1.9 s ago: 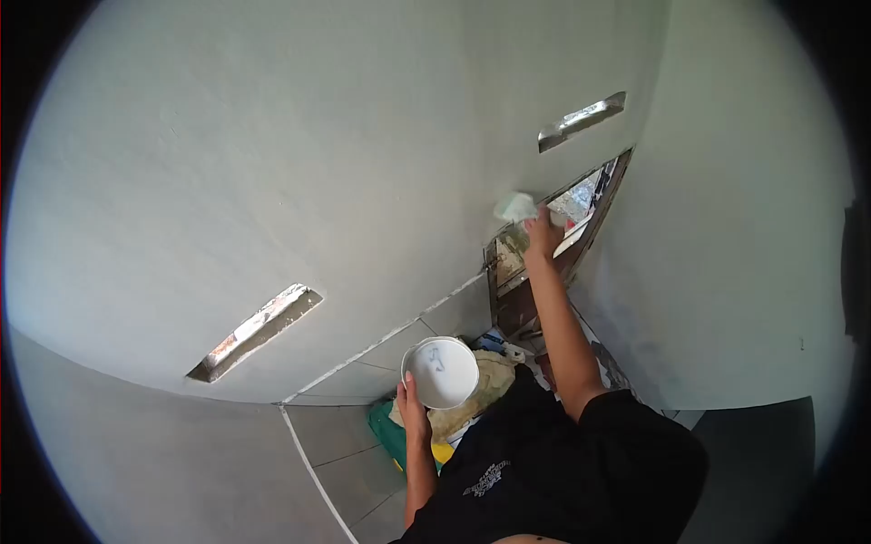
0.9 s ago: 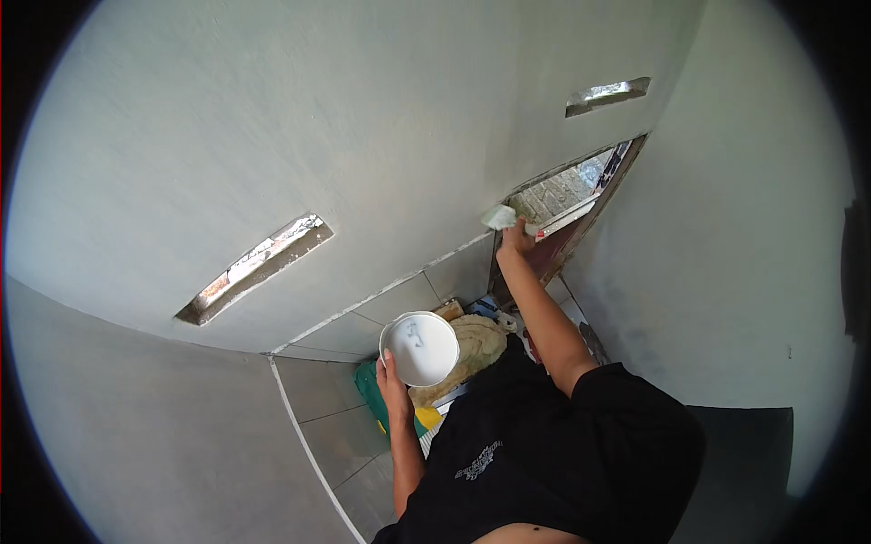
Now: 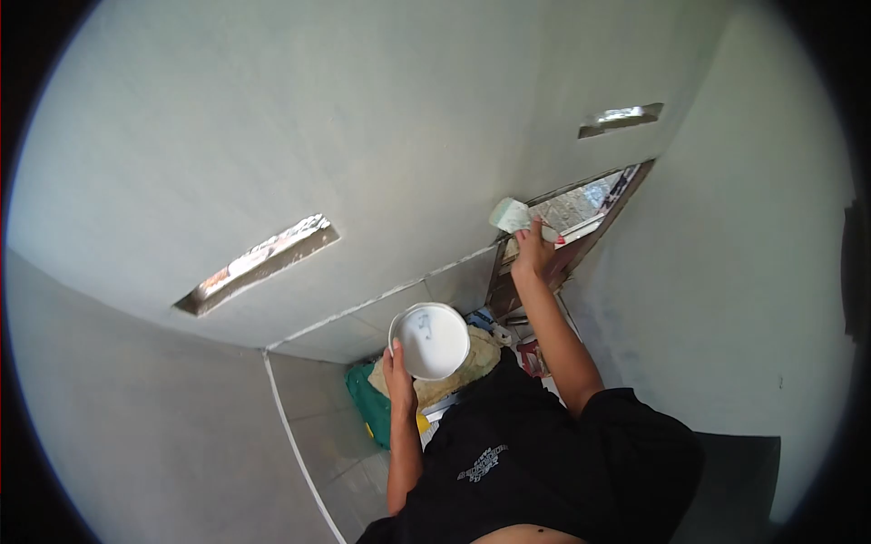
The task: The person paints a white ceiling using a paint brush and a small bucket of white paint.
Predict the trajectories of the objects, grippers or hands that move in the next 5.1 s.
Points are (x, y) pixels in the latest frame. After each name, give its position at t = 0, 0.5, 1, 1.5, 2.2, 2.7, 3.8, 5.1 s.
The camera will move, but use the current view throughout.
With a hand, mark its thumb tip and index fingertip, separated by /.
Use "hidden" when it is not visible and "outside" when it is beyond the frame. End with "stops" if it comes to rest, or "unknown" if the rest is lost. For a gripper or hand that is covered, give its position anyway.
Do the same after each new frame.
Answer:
paint brush with red-tipped handle: (523, 222) (438, 262) (391, 294) (386, 267) (450, 253) (553, 101) (522, 193) (527, 189)
small white paint bucket: (429, 341) (419, 316) (406, 315) (395, 306) (424, 289) (467, 282) (476, 279) (489, 276)
left hand: (393, 341)/(398, 337) (373, 306)/(384, 305) (358, 310)/(373, 309) (346, 306)/(365, 302) (372, 287)/(392, 274) (428, 275)/(429, 281) (444, 275)/(442, 284) (456, 266)/(455, 276)
right hand: (537, 211)/(537, 213) (441, 244)/(436, 236) (386, 296)/(386, 287) (392, 259)/(390, 257) (476, 273)/(471, 265) (556, 108)/(557, 99) (526, 209)/(526, 202) (534, 204)/(534, 197)

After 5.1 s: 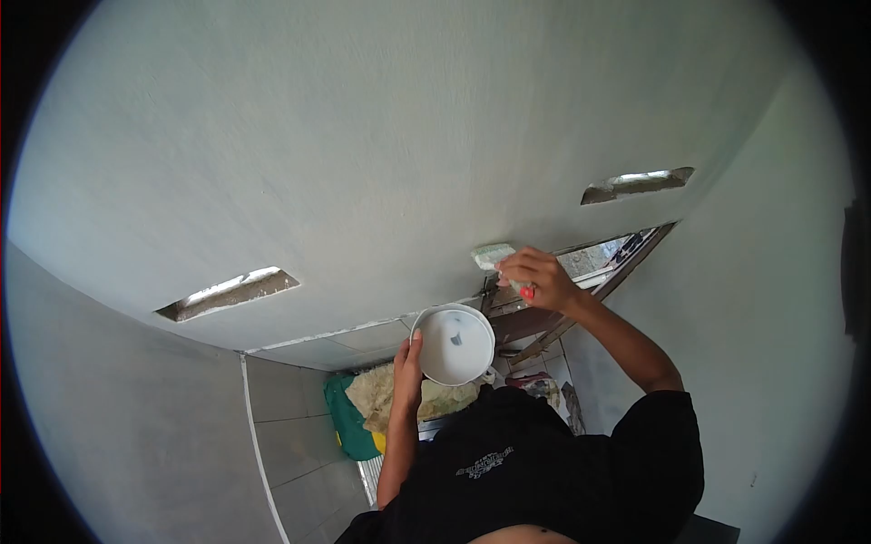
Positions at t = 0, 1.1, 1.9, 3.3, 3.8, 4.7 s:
paint brush with red-tipped handle: (502, 265) (500, 269) (540, 117) (519, 274) (614, 113) (545, 276)
small white paint bucket: (452, 344) (454, 348) (456, 348) (457, 349) (462, 346) (475, 344)
left hand: (415, 331)/(419, 334) (416, 335)/(424, 339) (420, 335)/(427, 337) (423, 336)/(425, 341) (427, 332)/(431, 336) (442, 328)/(438, 330)
right hand: (508, 282)/(507, 278) (496, 295)/(500, 286) (522, 157)/(536, 150) (517, 297)/(521, 292) (612, 133)/(619, 121) (552, 273)/(554, 269)

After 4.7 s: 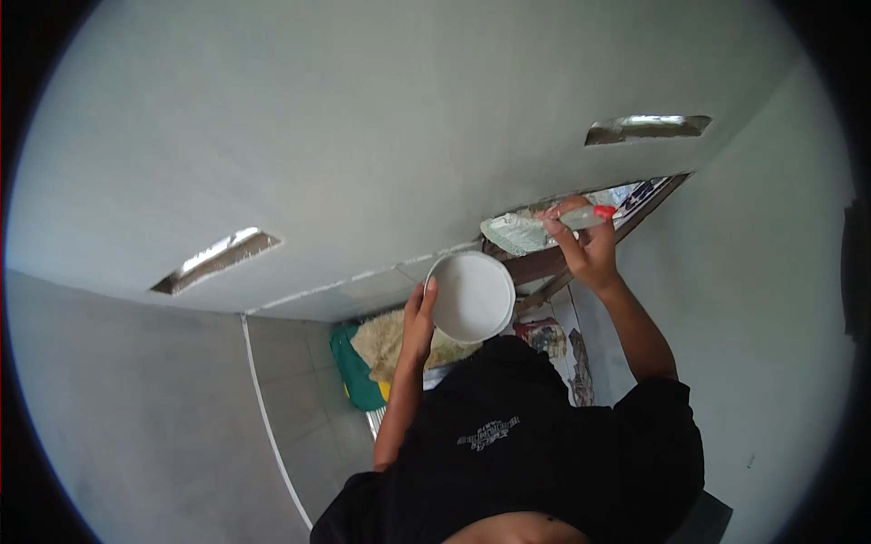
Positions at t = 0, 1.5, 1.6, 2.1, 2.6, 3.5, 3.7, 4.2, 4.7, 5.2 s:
paint brush with red-tipped handle: (539, 226) (525, 254) (561, 215) (647, 53) (554, 173) (596, 27) (521, 180) (599, 117) (608, 107) (519, 238)
small white paint bucket: (468, 296) (465, 276) (468, 274) (462, 277) (459, 280) (457, 288) (457, 291) (464, 293) (457, 290) (426, 295)
left hand: (430, 280)/(430, 280) (421, 263)/(432, 259) (422, 263)/(432, 259) (420, 268)/(432, 263) (417, 272)/(422, 271) (414, 282)/(423, 277) (416, 283)/(425, 278) (425, 283)/(431, 281) (416, 283)/(425, 281) (385, 293)/(400, 287)
right hand: (546, 223)/(549, 218) (547, 297)/(539, 283) (573, 250)/(573, 239) (652, 64)/(650, 51) (543, 203)/(555, 201) (574, 72)/(591, 59) (515, 210)/(520, 210) (598, 130)/(600, 119) (587, 138)/(600, 138) (525, 254)/(516, 252)

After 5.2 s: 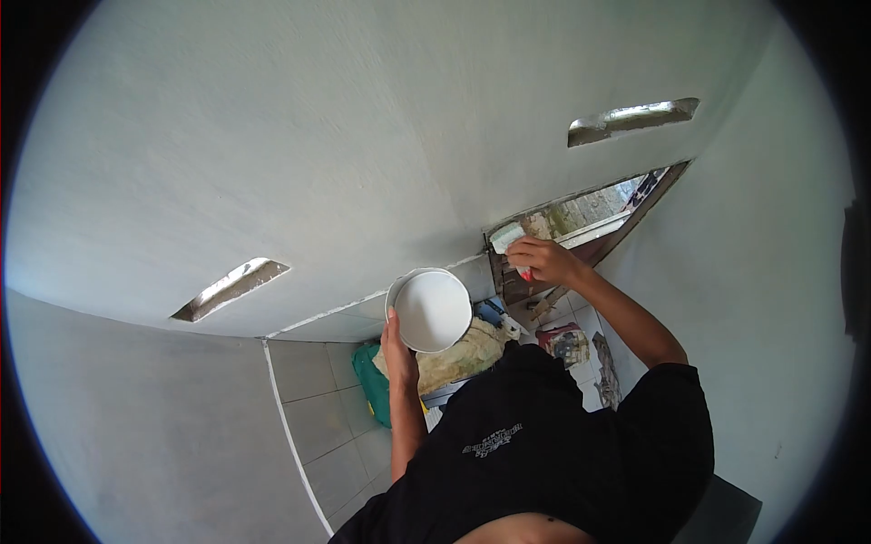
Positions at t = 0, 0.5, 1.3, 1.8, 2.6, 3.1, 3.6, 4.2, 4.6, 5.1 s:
paint brush with red-tipped handle: (514, 248) (488, 108) (437, 170) outside (364, 214) (328, 320) (331, 346) (343, 356) (325, 296) hidden
small white paint bucket: (429, 310) (431, 314) (417, 330) (412, 338) (403, 343) (367, 345) (359, 361) (357, 349) (367, 343) (392, 331)
left hand: (388, 311)/(404, 304) (390, 317)/(405, 311) (378, 331)/(392, 326) (371, 337)/(385, 330) (364, 343)/(376, 332) (323, 344)/(340, 333) (317, 357)/(332, 345) (315, 355)/(334, 343) (323, 348)/(343, 336) (359, 343)/(366, 328)
right hand: (523, 262)/(513, 261) (505, 123)/(491, 114) (445, 210)/(443, 210) unknown

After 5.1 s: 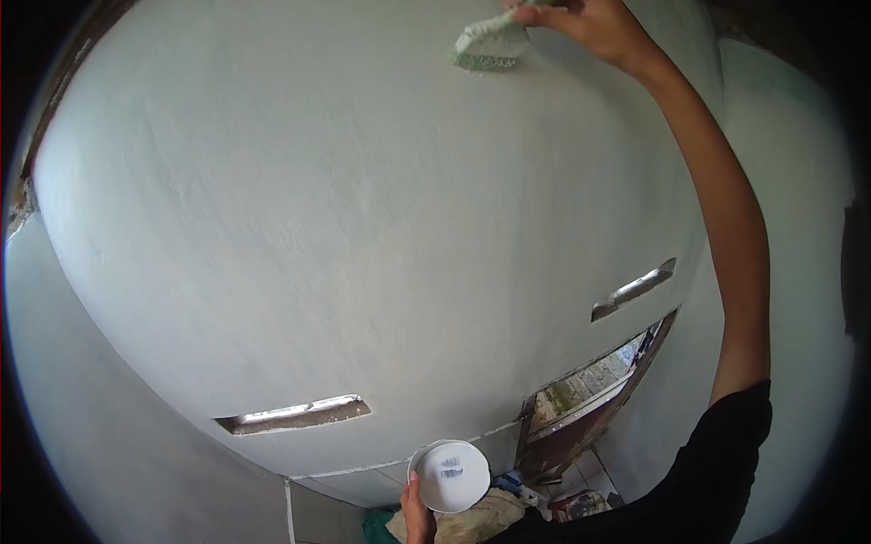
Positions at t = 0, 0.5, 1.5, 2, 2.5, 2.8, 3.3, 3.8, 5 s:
paint brush with red-tipped handle: (506, 27) (509, 11) outside (518, 60) (533, 286) (556, 58) (554, 196) (554, 191) (583, 67)
small white paint bucket: (450, 476) (459, 474) (477, 471) (462, 477) (474, 478) (479, 479) (477, 477) (485, 476) (484, 479)

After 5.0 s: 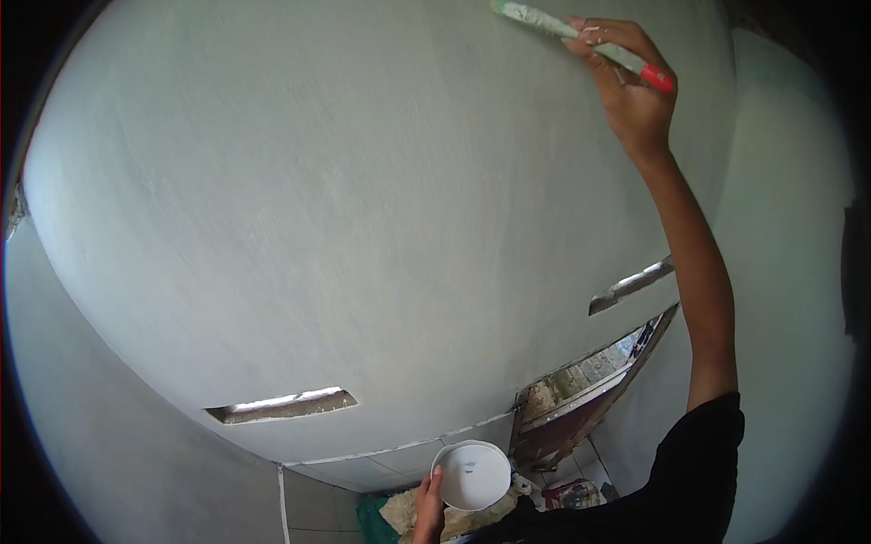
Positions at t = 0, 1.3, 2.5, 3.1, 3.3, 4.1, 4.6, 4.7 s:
paint brush with red-tipped handle: (578, 38) hidden hidden (499, 406) (492, 389) (514, 379) (501, 425) (500, 408)
small white paint bucket: (471, 475) hidden (469, 472) (456, 481) (460, 485) (455, 486) (468, 478) (468, 479)

